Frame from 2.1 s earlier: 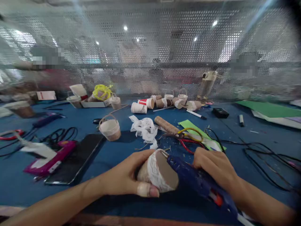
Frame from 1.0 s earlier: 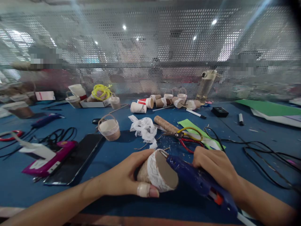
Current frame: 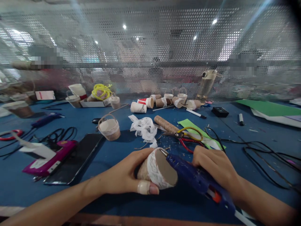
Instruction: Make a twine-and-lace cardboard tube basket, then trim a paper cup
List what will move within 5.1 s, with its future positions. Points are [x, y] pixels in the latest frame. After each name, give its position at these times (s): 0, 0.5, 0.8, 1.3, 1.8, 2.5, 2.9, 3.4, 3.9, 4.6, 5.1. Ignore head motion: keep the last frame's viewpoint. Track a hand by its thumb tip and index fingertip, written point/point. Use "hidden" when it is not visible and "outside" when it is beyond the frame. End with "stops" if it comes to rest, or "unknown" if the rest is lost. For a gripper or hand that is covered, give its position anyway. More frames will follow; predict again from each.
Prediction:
twine-wrapped cup with white lace: [158, 169] [157, 169] [158, 169] [158, 169] [158, 168] [157, 166] [157, 167] [156, 166] [154, 156] [150, 150] [156, 162]
dark blue hot glue gun: [201, 182] [200, 181] [199, 182] [201, 183] [201, 181] [202, 180] [202, 180] [199, 179] [195, 180] [191, 180] [192, 175]
left hand: [161, 200]/[167, 163] [163, 198]/[169, 159] [161, 197]/[166, 160] [161, 199]/[166, 160] [161, 197]/[165, 160] [161, 195]/[167, 156] [160, 193]/[166, 154] [160, 193]/[167, 152] [156, 174]/[159, 143] [152, 170]/[148, 134] [156, 188]/[157, 146]
right hand: [194, 180]/[201, 174] [193, 177]/[202, 174] [194, 181]/[200, 176] [195, 178]/[201, 177] [194, 176]/[201, 174] [194, 174]/[202, 174] [194, 171]/[202, 173] [194, 176]/[201, 174] unknown

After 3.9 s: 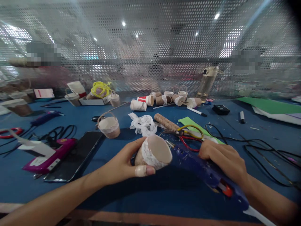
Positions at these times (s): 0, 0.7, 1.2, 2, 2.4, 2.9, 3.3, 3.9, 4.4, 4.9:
twine-wrapped cup with white lace: [153, 154] [150, 147] [155, 160] [154, 167] [147, 167] [147, 175] [144, 173] [143, 145] [160, 166] [158, 174]
dark blue hot glue gun: [195, 177] [191, 177] [192, 173] [191, 186] stops
short piece of twine: hidden hidden hidden hidden hidden [163, 151] [163, 151] [163, 151] [163, 151] [153, 152]
left hand: [156, 172]/[158, 141] [152, 167]/[148, 132] [156, 185]/[157, 143] [156, 190]/[162, 149] [140, 200]/[147, 144] [154, 193]/[167, 158] [152, 190]/[162, 156] [137, 152]/[135, 135] [143, 145]/[146, 148] [141, 156]/[142, 156]

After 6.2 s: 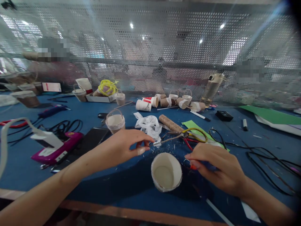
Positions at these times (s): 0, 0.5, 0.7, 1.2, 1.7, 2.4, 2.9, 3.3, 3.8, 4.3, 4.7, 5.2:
short piece of twine: [166, 141] [171, 144] [169, 144] [168, 148] [171, 156] [176, 147] [177, 151] [174, 154] [177, 148] stops
left hand: [145, 146]/[153, 143] [152, 144]/[157, 143] [153, 140]/[158, 141] [154, 147]/[157, 152] [162, 167]/[162, 167] [174, 150]/[169, 158] [175, 151]/[166, 164] [172, 151]/[161, 161] [171, 150]/[165, 161] [174, 153]/[170, 169] [177, 150]/[165, 167] [176, 151]/[158, 162]
right hand: [195, 162]/[189, 161] [196, 156]/[187, 144] [185, 151]/[180, 149] [182, 147]/[176, 149] [178, 158]/[180, 163] [180, 151]/[180, 158] [178, 152]/[189, 171] [177, 153]/[189, 172] [180, 153]/[188, 170] [181, 150]/[185, 172] [182, 145]/[196, 167] [181, 148]/[196, 168]

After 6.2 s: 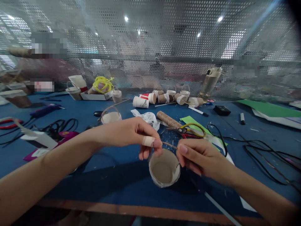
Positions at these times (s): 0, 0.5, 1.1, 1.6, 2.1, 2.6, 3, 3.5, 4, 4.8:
short piece of twine: [170, 145] [170, 147] [165, 157] [163, 157] [166, 143] [168, 141] [168, 145] [166, 143] [166, 149] [168, 152]
left hand: [162, 147]/[161, 156] [164, 150]/[162, 158] [158, 161]/[158, 165] [153, 169]/[153, 171] [156, 154]/[157, 160] [153, 151]/[158, 157] [154, 152]/[157, 157] [155, 155]/[159, 159] [155, 157]/[159, 157] [157, 160]/[160, 159]
right hand: [178, 146]/[184, 167] [176, 154]/[182, 170] [173, 162]/[179, 177] [175, 159]/[182, 176] [183, 154]/[179, 168] [186, 156]/[180, 165] [182, 162]/[182, 168] [179, 156]/[178, 158] [180, 167]/[178, 168] [182, 170]/[179, 171]

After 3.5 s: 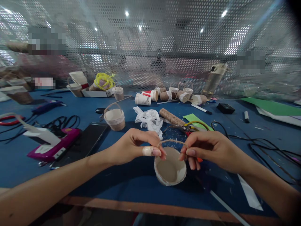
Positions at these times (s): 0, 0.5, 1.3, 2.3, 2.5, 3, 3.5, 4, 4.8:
short piece of twine: [172, 141] [172, 147] [174, 150] [172, 156] [170, 155] [171, 157] [181, 158] [182, 157] [177, 155]
left hand: [162, 153]/[165, 157] [161, 155]/[165, 154] [163, 158]/[166, 156] [159, 163]/[163, 165] [160, 163]/[160, 166] [155, 200]/[169, 164] [159, 192]/[172, 142] [158, 190]/[175, 148] [158, 189]/[175, 157]
right hand: [186, 153]/[184, 156] [186, 165]/[185, 166] [189, 167]/[185, 169] [188, 172]/[188, 172] [187, 169]/[186, 171] [190, 181]/[186, 172] [192, 182]/[186, 172] [191, 175]/[186, 178] [191, 168]/[179, 165]

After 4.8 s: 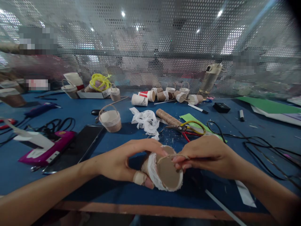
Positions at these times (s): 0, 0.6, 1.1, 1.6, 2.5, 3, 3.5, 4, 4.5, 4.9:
twine-wrapped cup with white lace: [163, 168] [162, 166] [164, 167] [165, 171] [166, 175] [158, 171] [155, 174] [160, 165] [159, 168] [159, 168]
short piece of twine: [171, 156] [174, 160] [174, 172] [174, 178] [171, 165] [169, 149] [169, 153] [168, 148] [166, 139] [165, 141]
left hand: [151, 192]/[168, 158] [150, 190]/[169, 155] [152, 189]/[166, 158] [157, 193]/[169, 167] [160, 172]/[159, 175] [152, 155]/[154, 161] [149, 155]/[152, 159] [154, 150]/[155, 151] [150, 151]/[152, 151] [151, 148]/[154, 150]
right hand: [184, 169]/[172, 167] [190, 172]/[181, 168] [188, 181]/[178, 174] [182, 184]/[171, 180] [172, 176]/[168, 172] [175, 169]/[163, 163] [179, 178]/[162, 173] [178, 162]/[165, 160] [180, 151]/[173, 156] [178, 154]/[175, 156]

